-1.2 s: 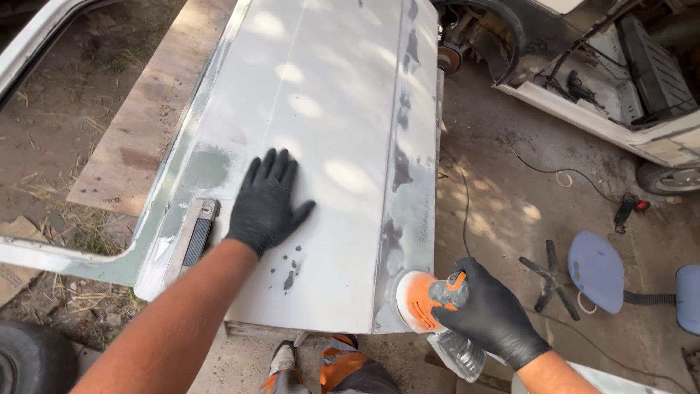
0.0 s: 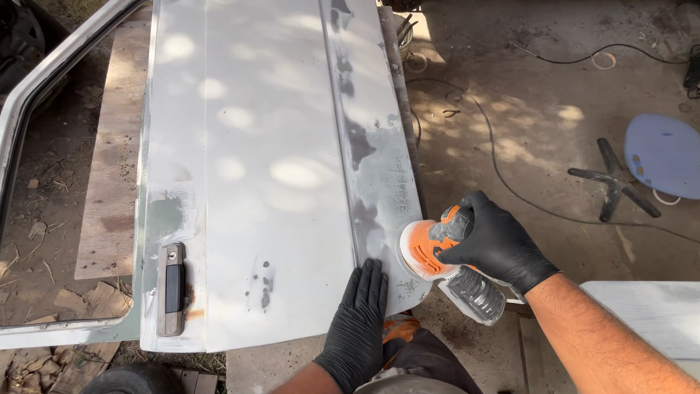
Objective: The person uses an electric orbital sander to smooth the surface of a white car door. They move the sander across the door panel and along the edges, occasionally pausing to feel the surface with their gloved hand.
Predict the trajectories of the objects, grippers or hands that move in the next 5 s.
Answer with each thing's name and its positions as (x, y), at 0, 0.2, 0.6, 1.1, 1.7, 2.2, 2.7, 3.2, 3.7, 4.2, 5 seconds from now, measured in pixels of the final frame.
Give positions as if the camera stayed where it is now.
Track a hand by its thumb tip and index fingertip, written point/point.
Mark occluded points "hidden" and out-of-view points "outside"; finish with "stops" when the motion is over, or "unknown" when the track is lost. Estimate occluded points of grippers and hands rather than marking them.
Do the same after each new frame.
orange and grey orbital sander: (440, 247) (435, 239) (444, 259) (447, 260) (449, 265) (452, 261) (438, 260) (444, 270) (428, 273) (403, 288) (396, 280)
left hand: (408, 338)/(386, 273) (398, 346)/(387, 290) (406, 280)/(373, 218) (418, 319)/(385, 247) (409, 232)/(372, 178) (422, 295)/(385, 234) (416, 342)/(388, 280) (421, 333)/(381, 264) (389, 352)/(370, 317) (256, 198)/(219, 176) (254, 194)/(217, 169)
right hand: (440, 255)/(456, 218) (436, 245)/(448, 213) (438, 259)/(460, 233) (446, 258)/(460, 236) (450, 271)/(462, 245) (455, 266)/(466, 241) (441, 265)/(453, 240) (447, 271)/(459, 249) (431, 283)/(440, 246) (405, 297)/(418, 273) (397, 289)/(414, 265)

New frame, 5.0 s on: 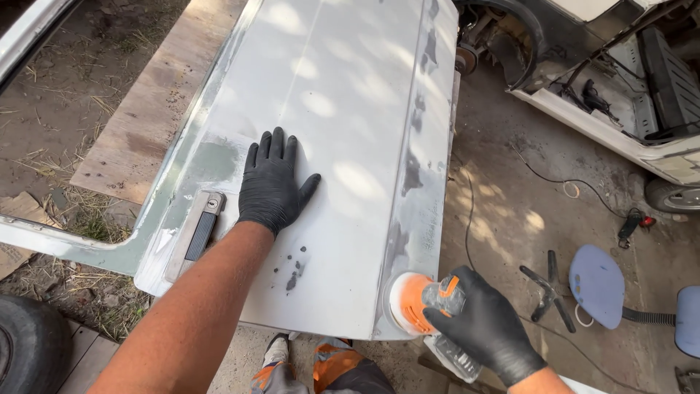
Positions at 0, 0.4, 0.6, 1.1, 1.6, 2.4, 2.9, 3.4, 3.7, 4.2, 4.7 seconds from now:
orange and grey orbital sander: (429, 304) (424, 303) (435, 312) (432, 301) (430, 305) (430, 305) (431, 297) (424, 310) (420, 313) (421, 309) (433, 271)
right hand: (430, 312)/(449, 297) (426, 316)/(448, 301) (439, 319)/(456, 306) (435, 307)/(454, 293) (433, 309)/(450, 296) (435, 314)/(453, 297) (432, 313)/(450, 293) (425, 319)/(448, 296) (422, 322)/(444, 298) (425, 317)/(445, 297) (433, 280)/(451, 261)

